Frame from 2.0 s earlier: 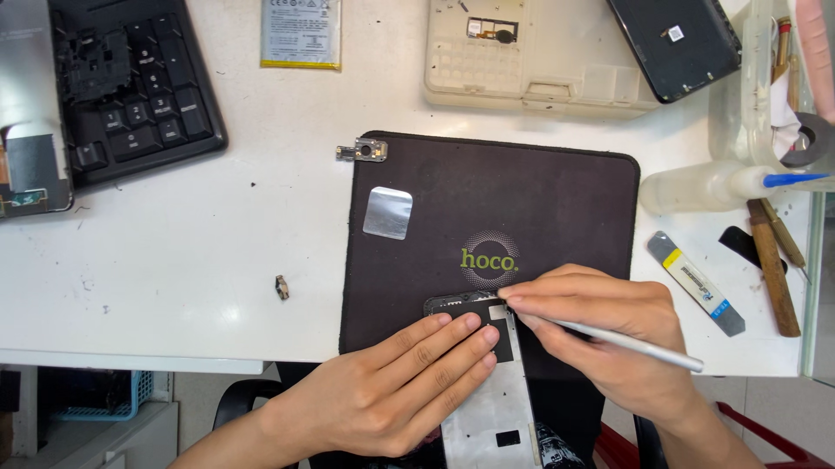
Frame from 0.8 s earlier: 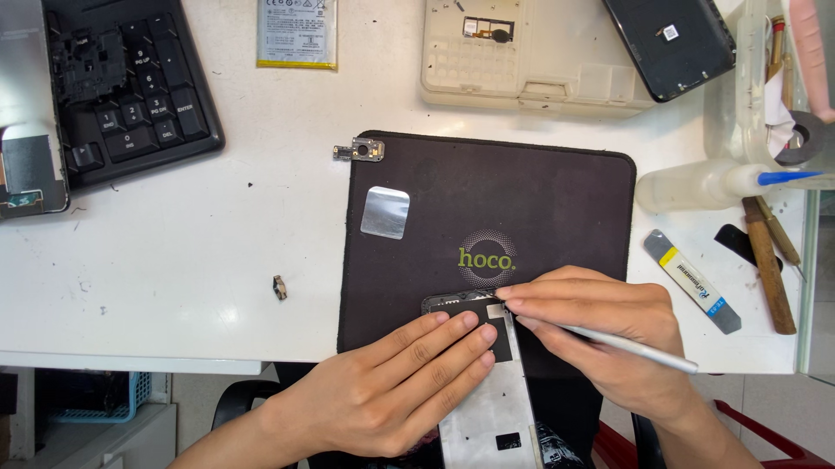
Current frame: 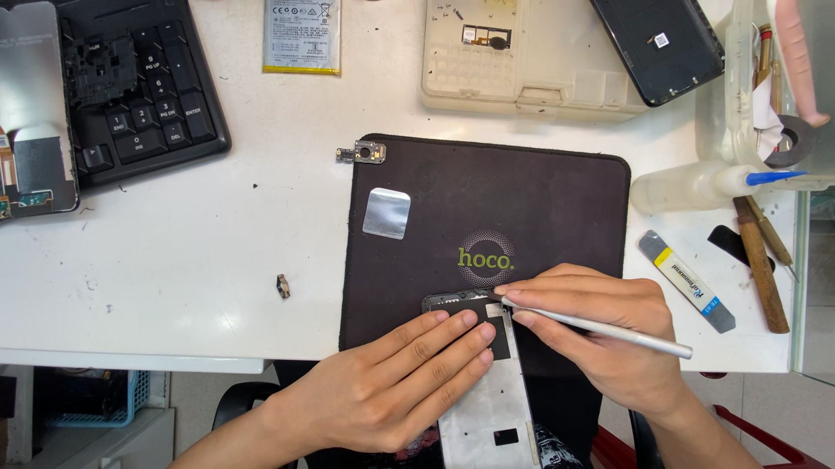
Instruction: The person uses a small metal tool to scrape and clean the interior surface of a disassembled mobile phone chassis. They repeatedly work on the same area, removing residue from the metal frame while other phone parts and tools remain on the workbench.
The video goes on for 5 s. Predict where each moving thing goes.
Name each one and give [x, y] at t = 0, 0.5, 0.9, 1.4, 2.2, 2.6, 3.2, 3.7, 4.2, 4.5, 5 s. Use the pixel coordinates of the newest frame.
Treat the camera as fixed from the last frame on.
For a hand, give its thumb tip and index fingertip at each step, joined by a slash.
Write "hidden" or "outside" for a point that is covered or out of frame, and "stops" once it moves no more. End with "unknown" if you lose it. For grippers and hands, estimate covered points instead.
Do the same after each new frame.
silver and black phone chassis: [480, 393] [478, 388] [473, 382] [476, 383] [519, 346] [517, 335] stops
silver precision knife: [592, 326] [611, 328] [594, 411] [616, 392] [706, 400] [603, 341] [564, 341] [571, 340] [576, 349] [577, 345] [550, 342]
left hand: [455, 390]/[484, 354] [448, 387]/[483, 353] [488, 403]/[467, 357] [482, 399]/[469, 348] [467, 396]/[494, 369] [492, 360]/[497, 344] [495, 360]/[505, 331] [491, 346]/[505, 329] [493, 356]/[503, 330] stops
right hand: [523, 313]/[513, 286] [542, 314]/[537, 290] [518, 407]/[515, 371] [539, 361]/[538, 340] [742, 417]/[643, 332] [568, 340]/[572, 312] [530, 340]/[528, 310] [536, 339]/[537, 310] [538, 340]/[536, 318] [532, 336]/[530, 310] [511, 338]/[509, 302]

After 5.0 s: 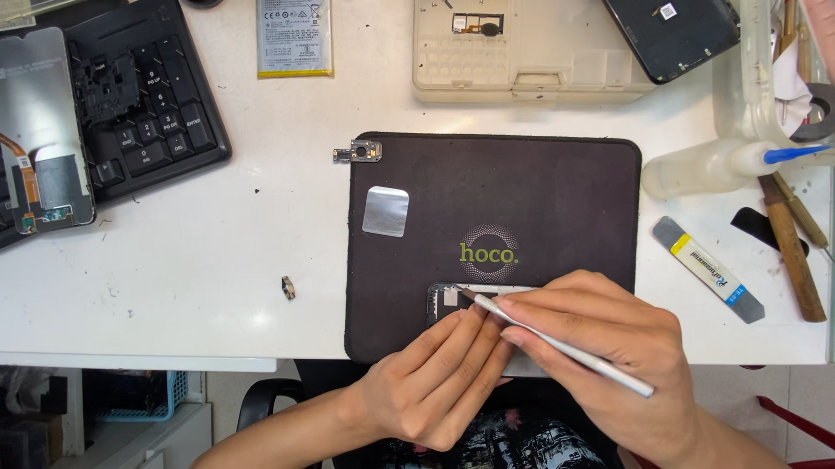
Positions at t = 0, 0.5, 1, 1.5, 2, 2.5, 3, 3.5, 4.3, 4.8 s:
silver precision knife: [553, 341] [550, 346] [542, 347] [554, 350] [599, 360] [632, 351] [656, 349] [732, 371] [748, 357] [736, 355]
right hand: [513, 338]/[507, 300] [513, 341]/[507, 302] [509, 340]/[506, 303] [519, 338]/[517, 302] [561, 342]/[562, 308] [586, 337]/[588, 303] [612, 335]/[615, 302] [677, 347]/[689, 313] [691, 334]/[684, 315] [677, 337]/[670, 319]

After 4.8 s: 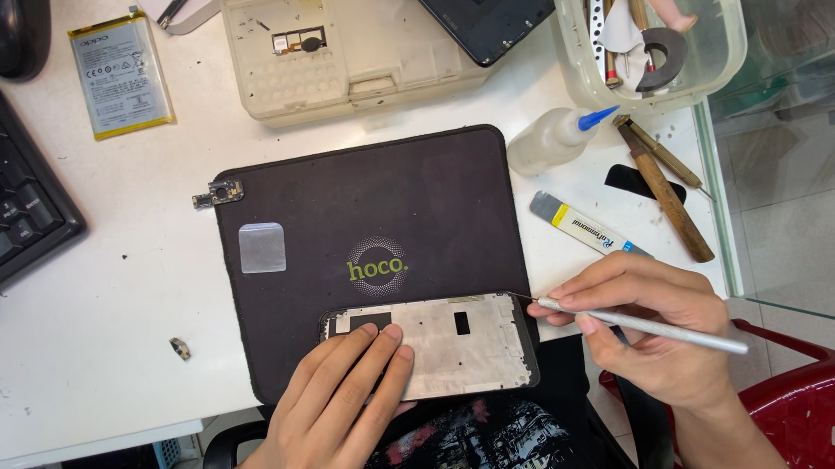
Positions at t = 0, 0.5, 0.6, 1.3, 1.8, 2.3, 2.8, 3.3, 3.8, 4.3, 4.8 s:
silver and black phone chassis: [431, 349] [430, 349] [430, 348] [431, 350] [432, 349] [433, 350] [422, 358] [400, 368] [417, 409] [396, 428] [387, 425]
silver precision knife: [630, 322] [628, 319] [627, 319] [627, 314] [616, 318] [591, 321] [490, 341] [424, 349] [512, 325] [511, 347] [499, 342]
left hand: [403, 380]/[407, 346] [403, 381]/[407, 349] [402, 378]/[406, 350] [407, 385]/[407, 350] [407, 384]/[410, 350] [406, 385]/[411, 351] [402, 391]/[400, 354] [382, 395]/[391, 365] [384, 437]/[397, 412] [387, 423]/[398, 396] [381, 431]/[396, 394]
right hand: [579, 313]/[568, 297] [576, 309]/[565, 294] [575, 310]/[564, 295] [575, 308]/[560, 289] [564, 316]/[553, 295] [542, 322]/[531, 304] [458, 347]/[431, 315] [398, 356]/[362, 328] [477, 324]/[453, 297] [453, 343]/[446, 327] [441, 339]/[431, 322]

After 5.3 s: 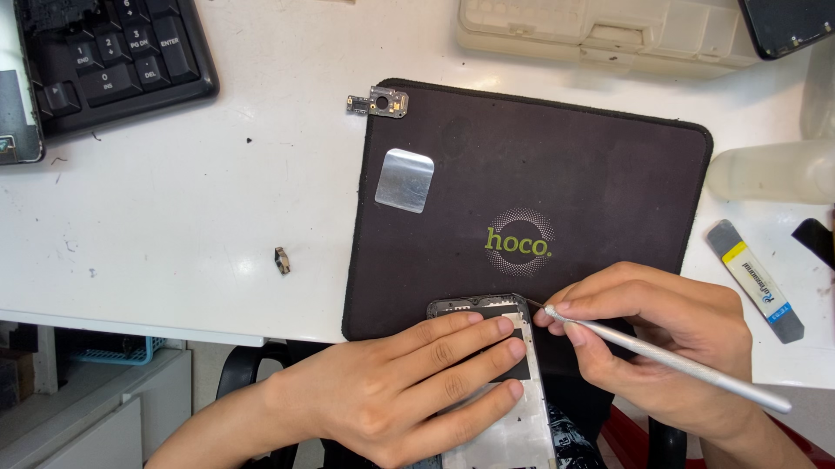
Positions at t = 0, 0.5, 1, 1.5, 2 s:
silver precision knife: [655, 353] [653, 353] [648, 337] [637, 346] [637, 348]

